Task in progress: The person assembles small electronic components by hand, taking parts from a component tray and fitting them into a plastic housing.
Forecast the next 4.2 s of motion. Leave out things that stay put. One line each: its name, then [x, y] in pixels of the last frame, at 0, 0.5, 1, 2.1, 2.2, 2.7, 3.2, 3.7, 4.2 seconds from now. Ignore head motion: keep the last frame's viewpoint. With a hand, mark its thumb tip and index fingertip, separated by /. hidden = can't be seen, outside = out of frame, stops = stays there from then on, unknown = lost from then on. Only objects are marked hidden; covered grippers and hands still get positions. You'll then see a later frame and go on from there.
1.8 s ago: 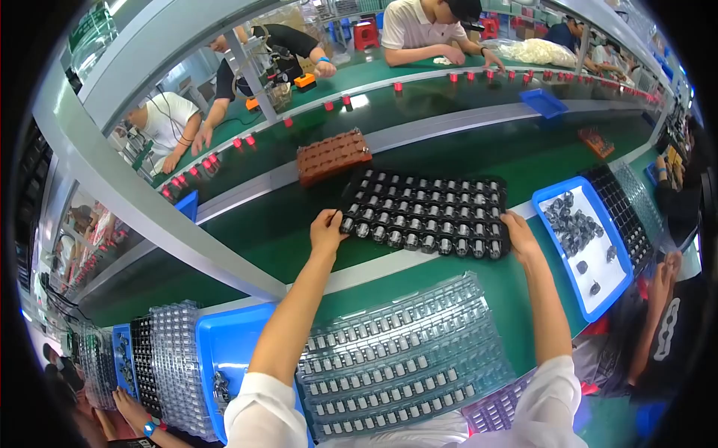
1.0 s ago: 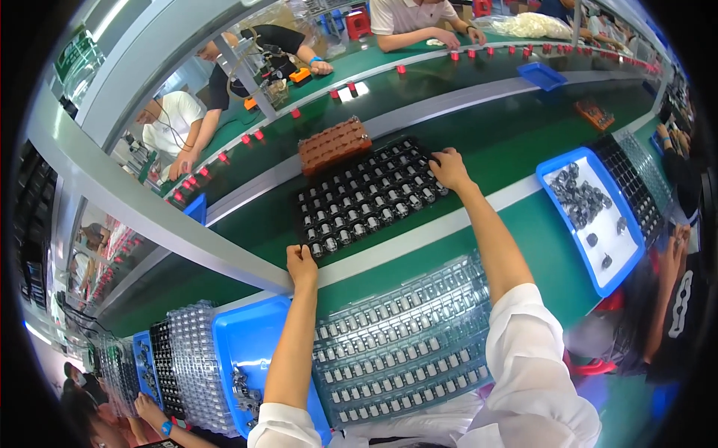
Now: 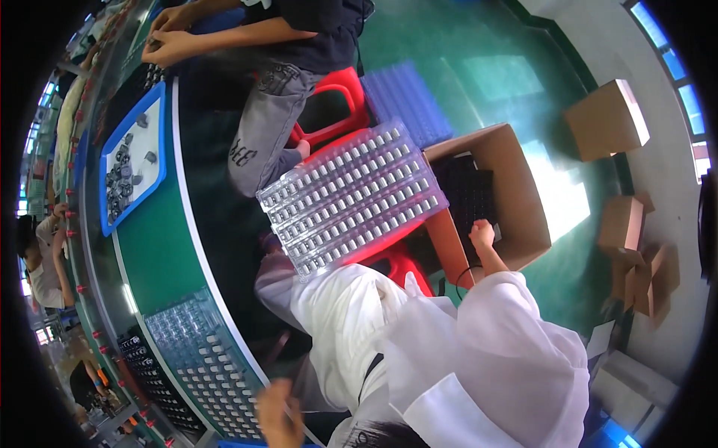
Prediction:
black compartment tray, mostly empty: [463, 199] [463, 199] [463, 199] [462, 202] [464, 202] [472, 149] [120, 360] [133, 428] [146, 273]
large open cardboard box: [486, 204] [479, 203] [470, 200] [470, 200] [470, 200] [470, 200] hidden hidden hidden
left hand: [295, 408]/[281, 384] [281, 429]/[281, 410] [280, 443]/[268, 431] [285, 433]/[273, 423] [287, 433]/[274, 423] [297, 426]/[278, 415] [342, 403]/[318, 384] [284, 422]/[255, 414] [288, 387]/[253, 386]
right hand: [470, 225]/[472, 223] [438, 245]/[435, 230] [443, 227]/[445, 221] [447, 211]/[446, 213] [450, 210]/[450, 211] [472, 133]/[475, 119] [163, 320]/[145, 336] [167, 346]/[160, 369] [136, 201]/[128, 205]

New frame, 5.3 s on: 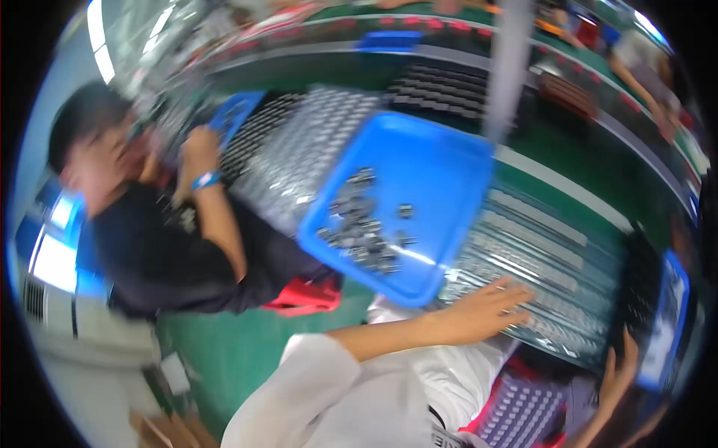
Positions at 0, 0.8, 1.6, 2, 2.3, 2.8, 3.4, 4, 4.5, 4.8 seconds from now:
black compartment tray, mostly empty: [637, 293] [626, 304] stops
small dark plastic housing: hidden [394, 218] [394, 218] [388, 218] [453, 261] [494, 305] [498, 314] [502, 309] [626, 247] [617, 226]
small dark plastic housing: hidden hidden hidden hidden hidden hidden hidden hidden [395, 232] [422, 244]
small silver component: hidden hidden hidden hidden [536, 280] [505, 308] [502, 315] hidden hidden hidden
left hand: [495, 323]/[522, 312] [475, 319]/[501, 302] [487, 315]/[512, 300] [387, 227]/[395, 208] [450, 275]/[456, 252] [483, 320]/[495, 282] [488, 327]/[505, 284] [419, 268]/[427, 244] [391, 242]/[396, 236] [418, 258]/[422, 251]
right hand: [614, 347]/[624, 324] [590, 339]/[603, 318] [575, 239]/[576, 232] [581, 234]/[583, 228] [538, 285]/[541, 269] [509, 319]/[513, 308] [508, 326]/[510, 318] [504, 325]/[513, 310] [625, 257]/[631, 250] [618, 237]/[622, 229]

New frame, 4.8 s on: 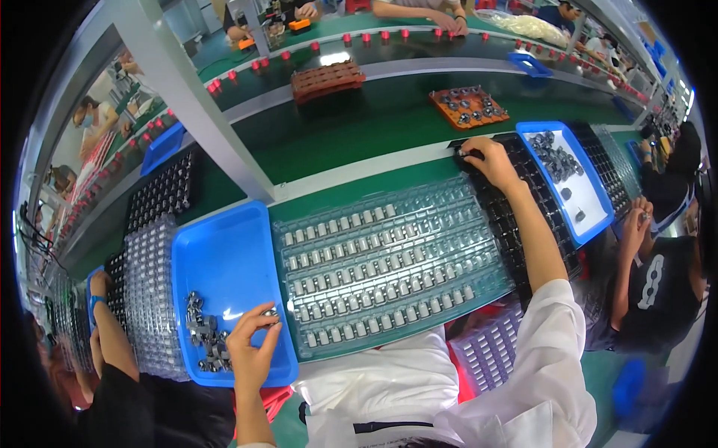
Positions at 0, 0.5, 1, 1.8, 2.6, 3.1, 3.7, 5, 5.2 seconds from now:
orange fixture plate: [469, 106] [469, 106] [469, 106] [469, 106] [469, 106] [469, 106] [469, 106] [375, 132] [355, 183]
small dark plastic housing: [270, 314] [356, 325] [357, 323] [348, 323] [357, 326] [503, 192] [474, 160] hidden hidden
small silver component: hidden [412, 230] [420, 229] [379, 310] hidden hidden hidden hidden hidden
left hand: [277, 326]/[274, 319] [363, 339]/[363, 329] [370, 333]/[369, 325] [368, 327]/[349, 286] [377, 330]/[361, 288] [384, 343]/[382, 299] [384, 343]/[383, 302] [388, 339]/[381, 294] [388, 338]/[364, 279]
right hand: [469, 159]/[468, 150] [421, 234]/[412, 220] [420, 234]/[420, 224] [393, 318]/[383, 307] [396, 326]/[381, 314] [486, 202]/[489, 190] [474, 171]/[470, 165] [404, 134]/[402, 137] [412, 164]/[405, 167]

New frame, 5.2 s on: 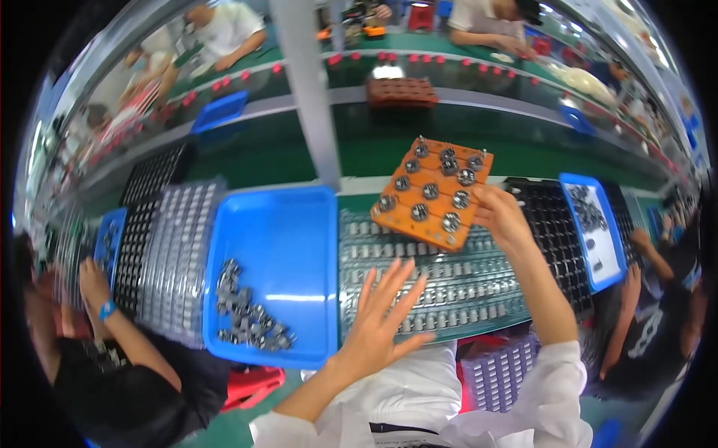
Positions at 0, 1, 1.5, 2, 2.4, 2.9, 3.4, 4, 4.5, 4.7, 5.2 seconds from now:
orange fixture plate: [433, 192] [434, 170] [407, 84] [393, 86] [400, 85] stops
small dark plastic housing: hidden hidden hidden hidden [291, 285] [331, 298] [386, 308] [399, 302] [414, 315] [418, 319] [421, 323]
small silver component: hidden hidden hidden hidden hidden hidden [461, 267] [431, 286] [436, 308] [438, 313] [427, 322]
left hand: [432, 337]/[424, 279] [302, 301]/[287, 271] [297, 312]/[282, 288] [296, 308]/[284, 284] [299, 298]/[286, 269] [330, 310]/[327, 285] [385, 320]/[390, 305] [396, 314]/[402, 302] [412, 330]/[411, 298] [414, 333]/[413, 297] [418, 336]/[418, 300]
right hand: [473, 187]/[464, 188] [481, 162]/[471, 163] [419, 91]/[420, 88] [419, 107]/[414, 104] [444, 257]/[433, 251] [472, 277]/[465, 263] [461, 272]/[464, 265] [429, 291]/[430, 279] [441, 317]/[440, 303] [442, 325]/[443, 310] [435, 330]/[434, 322]

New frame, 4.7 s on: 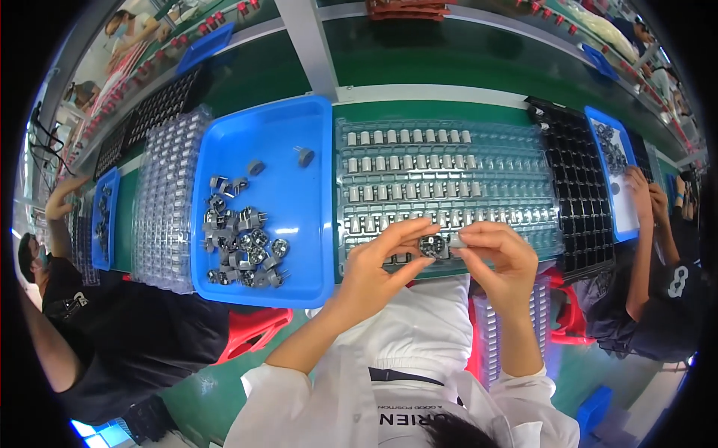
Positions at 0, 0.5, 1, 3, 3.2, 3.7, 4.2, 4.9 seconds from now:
small dark plastic housing: [432, 245] [436, 251] [435, 251] hidden hidden hidden hidden [557, 139]
small dark plastic housing: hidden hidden hidden [429, 235] [429, 240] [433, 247] [429, 249] [563, 208]
small silver component: [455, 240] [442, 250] hidden hidden hidden hidden hidden hidden
small silver component: hidden hidden hidden [459, 230] [446, 238] [441, 245] [437, 247] hidden
left hand: [426, 263]/[426, 218] [431, 267]/[432, 222] [411, 259]/[419, 215] [425, 251]/[430, 230] [425, 257]/[421, 213] [432, 264]/[428, 213] [429, 264]/[428, 215] [248, 174]/[247, 161]
right hand: [459, 255]/[462, 237] [451, 261]/[451, 250] [444, 268]/[441, 252] [473, 235]/[473, 221] [455, 252]/[455, 234] [452, 256]/[451, 246] [451, 257]/[447, 248] [549, 210]/[556, 198]

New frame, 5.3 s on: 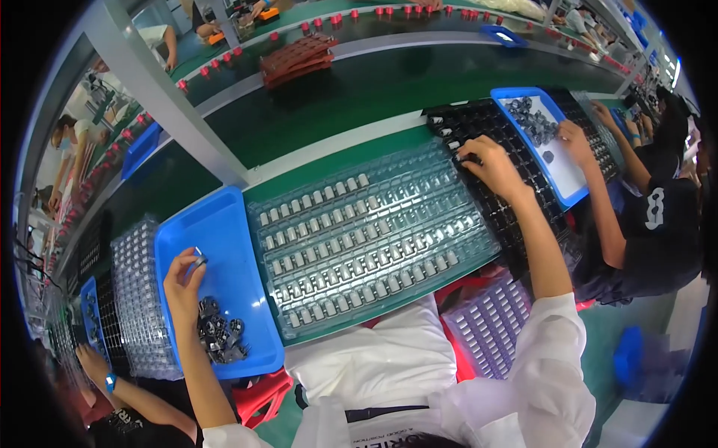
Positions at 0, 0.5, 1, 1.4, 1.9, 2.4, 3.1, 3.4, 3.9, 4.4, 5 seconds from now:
small dark plastic housing: [199, 259] [309, 283] [348, 283] [331, 278] [344, 301] [343, 301] [486, 179] [475, 172] [470, 175] stops
small dark plastic housing: hidden hidden hidden hidden hidden hidden [227, 303] [252, 302] [346, 297] [357, 285] [361, 293]
small silver component: hidden [419, 237] [420, 249] [366, 264] [359, 294] hidden hidden hidden hidden hidden hidden
small silver component: hidden hidden hidden hidden hidden hidden hidden hidden [412, 245] [383, 279] [372, 289]
left hand: [200, 264]/[195, 255] [306, 301]/[299, 287] [356, 290]/[358, 276] [343, 290]/[327, 256] [360, 309]/[334, 262] [353, 312]/[336, 268] [232, 312]/[223, 294] [254, 311]/[246, 295] [348, 308]/[349, 293] [357, 301]/[355, 282] [368, 306]/[348, 265]
right hand: [471, 165]/[469, 154] [425, 244]/[420, 228] [420, 251]/[418, 244] [376, 276]/[367, 264] [375, 299]/[365, 293] [374, 305]/[361, 294] [494, 189]/[493, 175] [485, 180]/[480, 170] [417, 254]/[413, 239] [390, 286]/[382, 269] [388, 298]/[380, 288]

